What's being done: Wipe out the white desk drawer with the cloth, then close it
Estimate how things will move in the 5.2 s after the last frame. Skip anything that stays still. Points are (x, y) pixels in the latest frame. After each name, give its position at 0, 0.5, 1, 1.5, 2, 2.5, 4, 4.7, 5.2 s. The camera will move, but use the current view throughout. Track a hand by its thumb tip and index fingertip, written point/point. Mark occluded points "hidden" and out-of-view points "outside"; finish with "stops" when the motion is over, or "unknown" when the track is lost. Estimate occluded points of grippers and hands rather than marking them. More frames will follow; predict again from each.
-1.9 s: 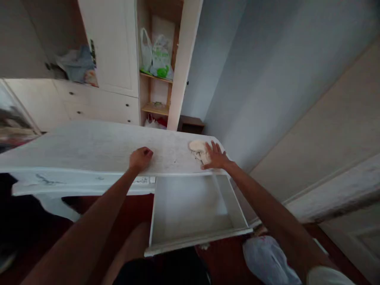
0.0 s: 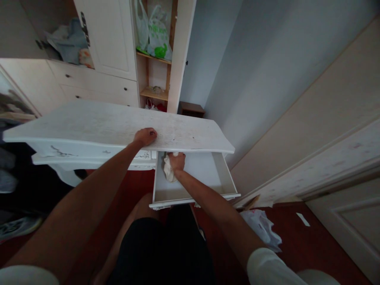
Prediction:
cream cloth: (169, 166) (170, 176) (172, 190) (211, 178) (211, 170) (201, 168) (162, 194) (229, 192) (230, 171)
right hand: (169, 153)/(175, 152) (162, 174)/(161, 164) (178, 198)/(168, 191) (213, 183)/(215, 177) (209, 154)/(211, 157) (199, 152)/(203, 152) (166, 203)/(148, 191) (231, 196)/(217, 184) (235, 167)/(230, 159)

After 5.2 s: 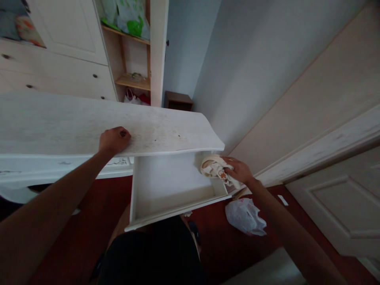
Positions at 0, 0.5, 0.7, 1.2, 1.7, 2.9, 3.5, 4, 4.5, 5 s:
cream cloth: (220, 171) (215, 168) (218, 190) (207, 169) hidden (243, 171) (236, 169) (224, 151) (245, 156) (240, 158)
left hand: (127, 135)/(126, 135) (126, 133)/(125, 133) (127, 134)/(126, 134) (126, 134)/(126, 133) (125, 134)/(126, 133) (124, 134)/(125, 133) (119, 167)/(117, 166) (128, 210)/(123, 209) (177, 228)/(167, 224) (188, 216)/(187, 215)
right hand: (225, 167)/(220, 158) (218, 173)/(213, 160) (219, 190)/(213, 184) (198, 159)/(198, 157) unknown

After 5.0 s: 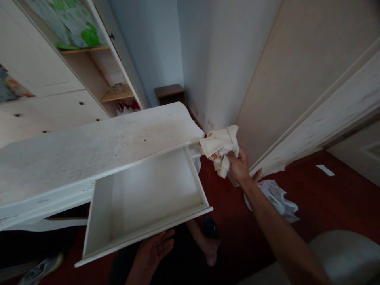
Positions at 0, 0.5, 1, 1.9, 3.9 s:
cream cloth: (221, 147) (196, 156) hidden hidden outside
right hand: (224, 150)/(225, 147) (201, 156)/(199, 150) unknown

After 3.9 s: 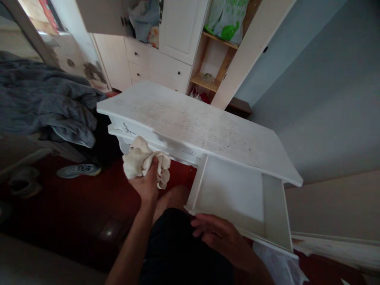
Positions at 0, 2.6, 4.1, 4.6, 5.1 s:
cream cloth: (145, 162) (164, 185) (201, 194) (224, 202) (249, 211)
white desk drawer: (240, 202) (238, 194) (234, 168) stops
left hand: (159, 159)/(147, 156) (176, 188)/(166, 180) (211, 196)/(196, 185) unknown
right hand: (205, 236)/(195, 215) (246, 233)/(233, 232) (242, 166)/(234, 170) (240, 193)/(225, 194) (273, 222)/(240, 199)

